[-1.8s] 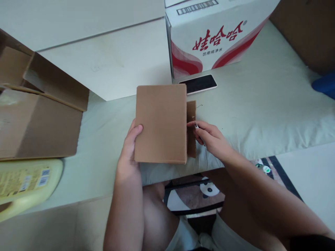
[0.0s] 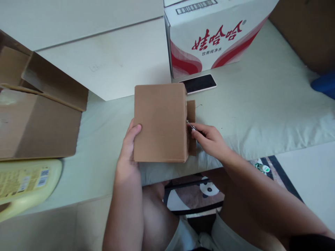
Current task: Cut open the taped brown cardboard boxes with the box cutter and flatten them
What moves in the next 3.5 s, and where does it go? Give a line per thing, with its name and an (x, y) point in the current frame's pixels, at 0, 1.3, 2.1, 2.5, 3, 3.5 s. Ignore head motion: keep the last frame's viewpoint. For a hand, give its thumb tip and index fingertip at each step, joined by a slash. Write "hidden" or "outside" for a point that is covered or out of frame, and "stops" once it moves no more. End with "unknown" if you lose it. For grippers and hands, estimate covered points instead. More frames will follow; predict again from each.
small brown cardboard box: (161, 123) (155, 117) (151, 115) (153, 115) (155, 117) (156, 118)
white box cutter: (195, 129) (194, 129) (200, 125) (202, 129) (215, 134) (215, 134)
left hand: (142, 123)/(143, 121) (136, 120)/(137, 120) (127, 120)/(132, 119) (129, 121)/(133, 119) (134, 121)/(136, 118) (135, 121)/(139, 119)
right hand: (191, 131)/(181, 131) (194, 135)/(184, 127) (203, 129)/(198, 122) (199, 128)/(193, 127) (184, 140)/(180, 132) (182, 144)/(178, 137)

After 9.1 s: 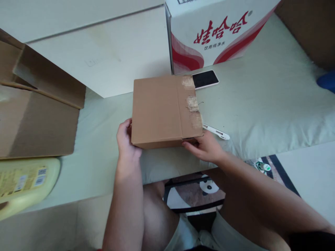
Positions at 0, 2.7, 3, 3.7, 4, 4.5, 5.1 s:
right hand: (182, 144)/(181, 143) (182, 144)/(182, 144) (181, 144)/(183, 145) (181, 144)/(181, 144) (181, 144)/(182, 145) (181, 144)/(183, 146) (182, 145)/(188, 148)

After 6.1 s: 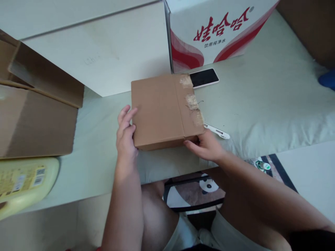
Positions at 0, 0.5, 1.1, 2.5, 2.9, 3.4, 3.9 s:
small brown cardboard box: (164, 112) (166, 109) (167, 106) (170, 108) stops
right hand: (184, 142)/(191, 146) (196, 134)/(189, 123) (194, 126)/(196, 110) (187, 134)/(188, 145) (188, 136)/(185, 145) stops

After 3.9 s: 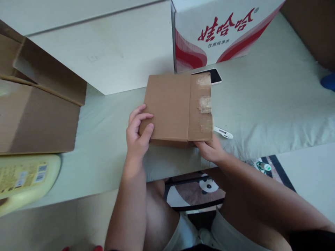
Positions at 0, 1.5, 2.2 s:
right hand: (190, 136)/(185, 145) (187, 139)/(180, 141) (186, 138)/(179, 141)

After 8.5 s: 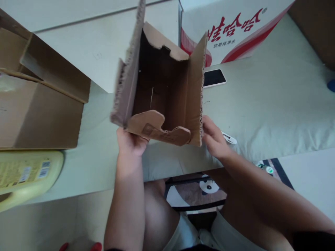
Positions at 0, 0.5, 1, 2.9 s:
small brown cardboard box: (161, 91) (175, 97) (159, 101) (148, 86)
white box cutter: (228, 138) (228, 138) (228, 138) (215, 120)
left hand: (130, 112)/(140, 115) (154, 119)/(155, 119) (157, 136)/(141, 106) (113, 122)/(126, 117)
right hand: (199, 133)/(193, 125) (195, 143)/(188, 118) (192, 143)/(182, 123) (214, 121)/(204, 126)

